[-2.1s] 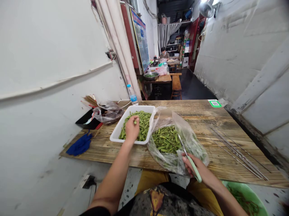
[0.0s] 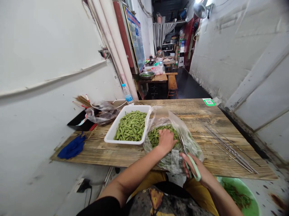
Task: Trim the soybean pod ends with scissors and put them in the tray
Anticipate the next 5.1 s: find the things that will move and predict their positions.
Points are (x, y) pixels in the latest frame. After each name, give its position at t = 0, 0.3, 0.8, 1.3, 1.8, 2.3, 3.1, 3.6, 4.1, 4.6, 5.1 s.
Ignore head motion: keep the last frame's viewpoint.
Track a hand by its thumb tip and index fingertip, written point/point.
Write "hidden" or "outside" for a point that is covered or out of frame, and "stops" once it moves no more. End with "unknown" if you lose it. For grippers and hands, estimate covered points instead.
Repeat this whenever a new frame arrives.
scissors with mint-green handles: (186, 155) (186, 155) (183, 157) (180, 156) (179, 157) (180, 156) (192, 155) (187, 159) (186, 159) (180, 155) (177, 153)
left hand: (179, 139)/(175, 139) (175, 141)/(175, 141) (170, 140)/(171, 140) (169, 142)/(169, 143) (169, 141)/(169, 141) (171, 138)/(166, 139) unknown
right hand: (181, 154)/(182, 160) (180, 155)/(181, 160) (178, 159)/(176, 159) (175, 159)/(173, 153) (174, 158)/(173, 159) (175, 158)/(172, 155) (189, 148)/(185, 152) (182, 159)/(180, 160) (180, 160)/(179, 160) (175, 156)/(174, 160) (172, 154)/(171, 157)

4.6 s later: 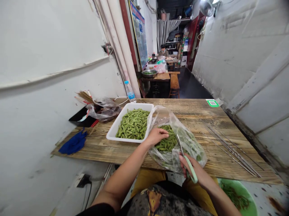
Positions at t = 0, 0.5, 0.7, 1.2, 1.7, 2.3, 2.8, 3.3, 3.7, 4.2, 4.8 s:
scissors with mint-green handles: (184, 156) (181, 154) (179, 154) (179, 153) (177, 154) (179, 153) (177, 153) (177, 153) (185, 155) (183, 159) (180, 159)
green soybean pod: hidden (166, 138) (165, 139) (165, 137) (164, 139) (166, 141) (167, 143) (158, 134) hidden hidden hidden
left hand: (169, 136)/(169, 135) (170, 139)/(170, 139) (169, 140)/(167, 139) (168, 134)/(164, 135) (168, 135)/(163, 137) (170, 137)/(164, 139) (170, 138)/(164, 140) (159, 131)/(157, 133) (159, 133)/(159, 132) (169, 144)/(171, 142) (171, 147)/(169, 144)
right hand: (178, 156)/(178, 160) (176, 154)/(174, 157) (174, 155)/(176, 160) (175, 154)/(177, 162) (171, 155)/(174, 161) (175, 153)/(176, 162) (173, 153)/(174, 163) (173, 153)/(174, 161) (181, 154)/(178, 160) (177, 161)/(177, 163) (174, 163)/(173, 163)

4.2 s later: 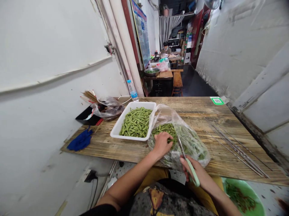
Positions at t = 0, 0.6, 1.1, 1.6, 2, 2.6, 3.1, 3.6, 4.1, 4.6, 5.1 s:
green soybean pod: hidden (170, 141) (171, 136) (173, 140) (142, 124) hidden hidden hidden hidden hidden hidden
left hand: (172, 142)/(173, 140) (174, 145)/(172, 142) (174, 137)/(170, 136) (176, 138)/(171, 140) (150, 123)/(149, 122) (169, 141)/(168, 143) (174, 139)/(172, 141) (175, 140)/(173, 140) (176, 138)/(173, 137) (174, 139)/(174, 142) (153, 124)/(153, 123)
right hand: (179, 159)/(179, 161) (176, 161)/(176, 161) (179, 157)/(177, 154) (178, 156)/(176, 155) (177, 155)/(177, 158) (181, 158)/(179, 157) (178, 159)/(176, 159) (179, 155)/(176, 156) (178, 155)/(177, 158) (179, 157)/(176, 153) (179, 156)/(176, 155)

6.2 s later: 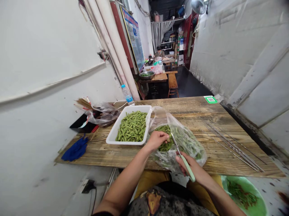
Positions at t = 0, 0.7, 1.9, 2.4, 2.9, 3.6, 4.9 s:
left hand: (170, 137)/(171, 140) (169, 136)/(167, 136) (160, 131)/(157, 131) (160, 136)/(161, 137) (167, 138)/(167, 137) (167, 134)/(163, 136) (166, 142)/(167, 139)

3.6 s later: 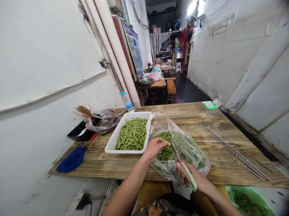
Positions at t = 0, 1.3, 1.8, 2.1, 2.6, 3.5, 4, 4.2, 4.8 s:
scissors with mint-green handles: (180, 161) (185, 165) (184, 165) (181, 165) (181, 163) (178, 164) (185, 163) (184, 167) (182, 167)
left hand: (168, 142)/(164, 144) (167, 150)/(168, 147) (169, 148)/(169, 149) (172, 151)/(171, 152) (169, 147)/(166, 147) (167, 143)/(162, 146) (158, 149)/(159, 149) (158, 158)/(159, 157) (168, 143)/(168, 142)
right hand: (175, 163)/(175, 169) (179, 167)/(177, 167) (178, 168)/(176, 165) (176, 168)/(174, 170) (175, 167)/(175, 168) (173, 166)/(172, 169) (183, 163)/(179, 167) (180, 169)/(177, 172) (176, 170)/(174, 167)

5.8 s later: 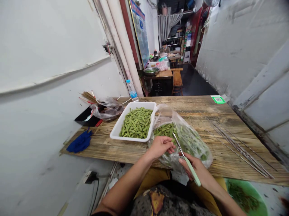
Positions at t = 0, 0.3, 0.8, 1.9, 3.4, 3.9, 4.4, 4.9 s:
scissors with mint-green handles: (184, 157) (183, 154) (183, 156) (187, 162) (184, 157) (183, 157) (187, 158) (184, 154)
green soybean pod: (172, 143) (168, 138) (172, 139) hidden hidden hidden hidden hidden
green soybean pod: hidden hidden hidden (165, 138) (171, 141) (170, 143) hidden hidden
left hand: (177, 144)/(175, 142) (172, 138)/(171, 137) (174, 137)/(171, 139) (167, 139)/(167, 139) (175, 140)/(173, 144) (170, 140)/(170, 144) (163, 129)/(166, 131) (169, 134)/(169, 133)
right hand: (178, 159)/(176, 156) (178, 157)/(176, 157) (178, 157)/(175, 157) (183, 166)/(180, 163) (179, 162)/(176, 153) (177, 160)/(177, 161) (185, 158)/(183, 164) (179, 156)/(178, 157)

